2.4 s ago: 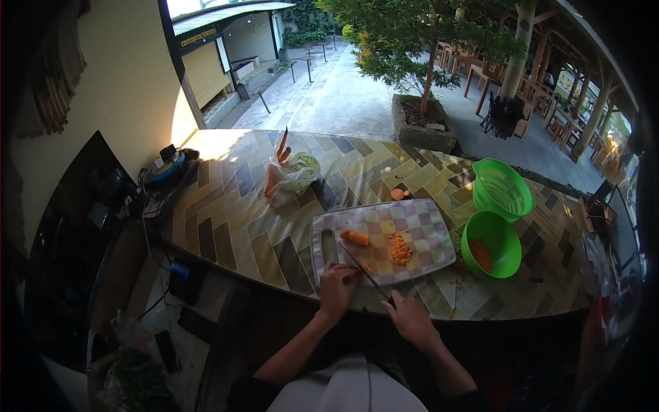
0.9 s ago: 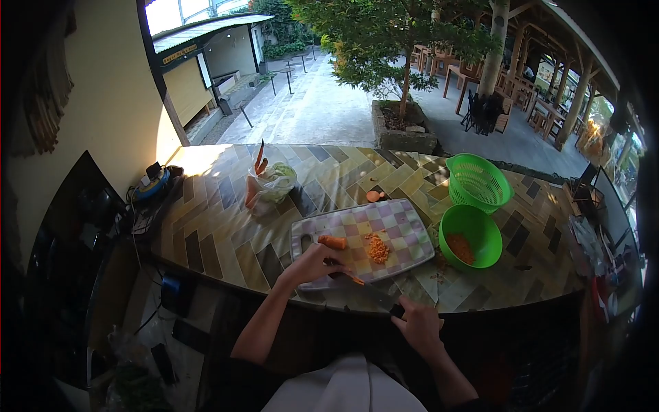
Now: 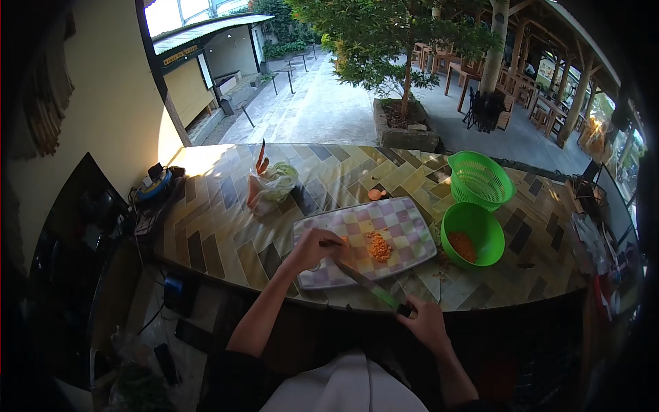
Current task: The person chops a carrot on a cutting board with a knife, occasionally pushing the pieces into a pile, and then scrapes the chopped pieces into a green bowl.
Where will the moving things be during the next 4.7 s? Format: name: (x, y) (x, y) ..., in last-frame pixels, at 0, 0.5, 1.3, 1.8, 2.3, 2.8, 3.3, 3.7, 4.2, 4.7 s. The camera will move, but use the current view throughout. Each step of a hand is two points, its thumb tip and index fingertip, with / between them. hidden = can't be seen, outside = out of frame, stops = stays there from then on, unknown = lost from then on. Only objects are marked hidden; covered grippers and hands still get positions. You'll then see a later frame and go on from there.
black-handled kitchen knife: (373, 286) (386, 275) (388, 278) (378, 285) (367, 290) stops
bunch of thin carrot strips: (344, 257) (345, 266) stops
left hand: (341, 252)/(344, 244) (336, 269)/(348, 266) (337, 267)/(347, 263) (345, 270)/(344, 263) (335, 270)/(340, 263) (336, 270)/(344, 262) (337, 270)/(341, 264) stops
right hand: (398, 315)/(410, 306) (397, 307)/(406, 307) (398, 309)/(406, 310) (393, 315)/(402, 315) (381, 318)/(391, 317) (382, 320)/(391, 317) (380, 317)/(388, 315) (380, 316)/(390, 314) (383, 318)/(390, 316) (381, 319)/(393, 321)

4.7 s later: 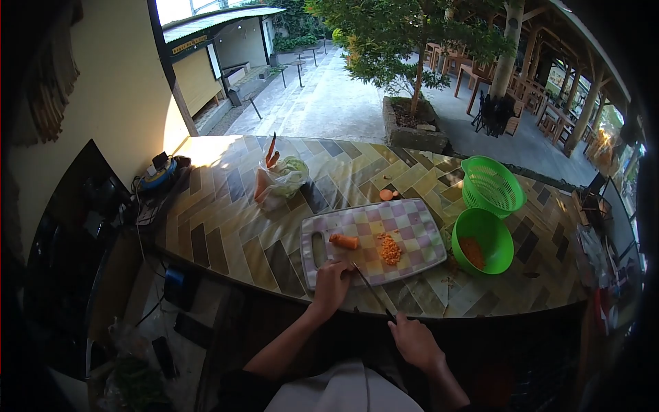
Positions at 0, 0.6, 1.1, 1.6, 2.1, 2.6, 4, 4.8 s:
black-handled kitchen knife: (376, 296) (377, 291) (371, 293) (369, 292) (366, 291) (366, 287) (399, 274) (390, 274)
bunch of thin carrot strips: (352, 270) (353, 270) (351, 269) (348, 272) (348, 271) (350, 271) (382, 256) hidden
left hand: (345, 274)/(350, 267) (348, 276)/(353, 270) (345, 273)/(344, 267) (347, 272)/(342, 270) (342, 271)/(339, 267) (345, 272)/(341, 267) (376, 258)/(377, 254) (343, 251)/(347, 238)
right hand: (390, 324)/(401, 325) (391, 322)/(402, 324) (384, 323)/(395, 324) (383, 320)/(391, 321) (379, 322)/(390, 322) (381, 317)/(393, 319) (408, 306)/(416, 311) (399, 304)/(407, 308)

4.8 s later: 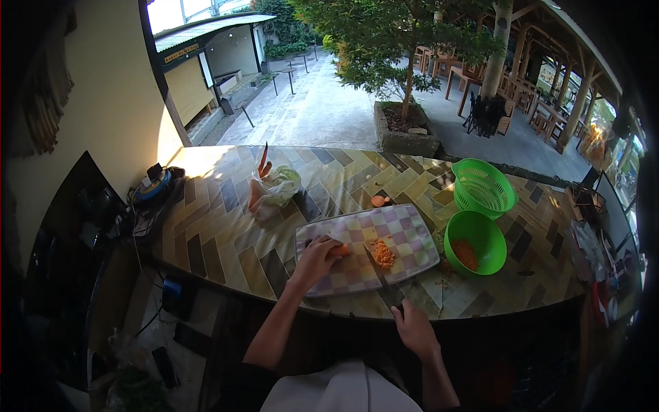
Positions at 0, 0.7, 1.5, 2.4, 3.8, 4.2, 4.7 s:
black-handled kitchen knife: (383, 279) (376, 269) (361, 273) (356, 271) (356, 271) (354, 270) (352, 264)
thick carrot chunk: (338, 249) (340, 269) stops
left hand: (337, 258)/(340, 245) (346, 277)/(346, 262) (345, 272)/(346, 259) stops
right hand: (394, 307)/(402, 312) (386, 294)/(395, 297) (369, 301)/(377, 306) (366, 298)/(376, 301) (366, 298)/(376, 300) (365, 299)/(375, 301) (357, 288)/(367, 291)

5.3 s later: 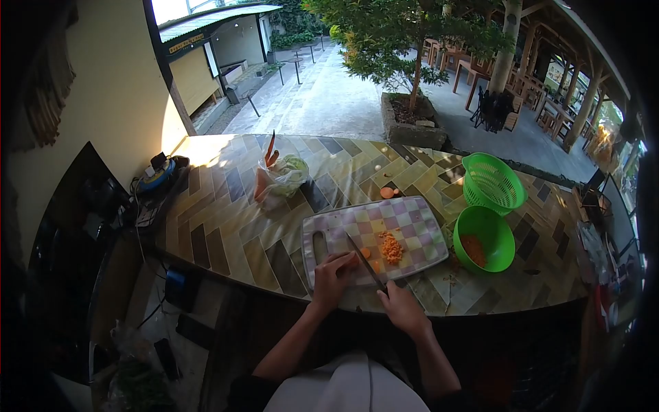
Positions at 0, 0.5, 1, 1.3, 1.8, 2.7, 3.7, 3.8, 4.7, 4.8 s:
black-handled kitchen knife: (369, 268) (394, 240) (373, 235) (368, 256) (383, 294) (373, 285) (368, 281) stops
thick carrot chunk: (348, 263) (349, 239) stops
round carrot slice: (376, 266) (376, 266) (364, 268) (349, 267) stops
left hand: (349, 266)/(353, 252) (355, 242)/(357, 231) (358, 274)/(362, 260) (342, 271)/(344, 261) (349, 274)/(351, 265) stops
right hand: (377, 291)/(387, 293) (385, 277)/(396, 276) (369, 273)/(377, 270) (375, 289)/(382, 289) (402, 322)/(409, 327) (390, 311)/(398, 313) (381, 308)/(390, 307) stops

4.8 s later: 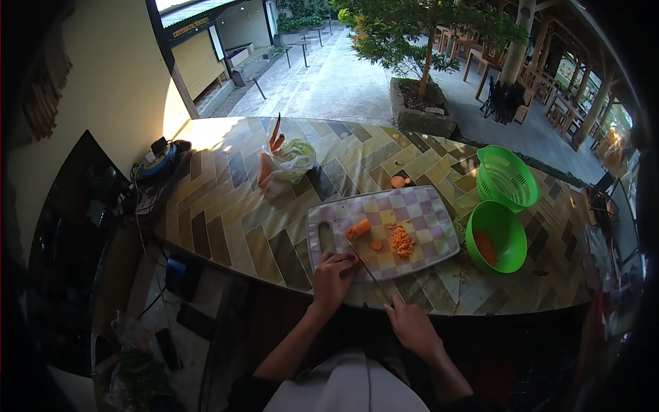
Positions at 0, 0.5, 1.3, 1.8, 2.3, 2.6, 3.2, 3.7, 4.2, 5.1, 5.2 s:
black-handled kitchen knife: (373, 277) (368, 269) (363, 265) (363, 269) (357, 259) (360, 265) (357, 263) (358, 265) (350, 255) stops
right hand: (386, 307)/(395, 307) (379, 295)/(389, 294) (373, 289)/(385, 289) (375, 297)/(385, 296) (370, 287)/(380, 287) (371, 292)/(381, 293) (369, 291)/(379, 291) (372, 294)/(381, 294) (361, 281)/(372, 284) (362, 284)/(373, 287) (362, 287)/(373, 289)

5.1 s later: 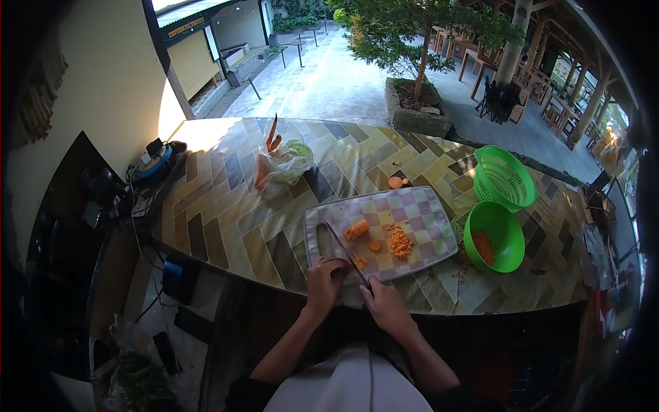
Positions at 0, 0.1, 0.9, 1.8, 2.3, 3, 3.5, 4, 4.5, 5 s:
black-handled kitchen knife: (350, 259) (351, 259) (351, 260) (361, 266) (395, 277) (399, 282) (404, 282) (409, 273) (416, 271) (379, 292)
round carrot slice: (356, 263) (357, 264) (356, 264) (361, 264) (374, 264) (368, 270) stops
round carrot slice: (375, 246) (375, 246) (375, 246) (375, 246) (375, 246) (375, 246) (375, 246) (375, 246) (374, 248) (343, 265)
left hand: (346, 270)/(349, 264) (345, 270)/(349, 264) (348, 270)/(348, 264) (354, 271)/(354, 264) (390, 272)/(387, 259) (362, 253)/(360, 249) (371, 252)/(374, 245) (363, 252)/(369, 244) (375, 253)/(376, 250) (338, 264)/(341, 257)
right hand: (362, 286)/(372, 288) (362, 289)/(372, 291) (364, 287)/(373, 289) (374, 292)/(383, 288) (405, 300)/(414, 289) (422, 309)/(430, 294) (426, 310)/(435, 297) (425, 308)/(438, 300) (423, 302)/(427, 301) (399, 314)/(405, 318)

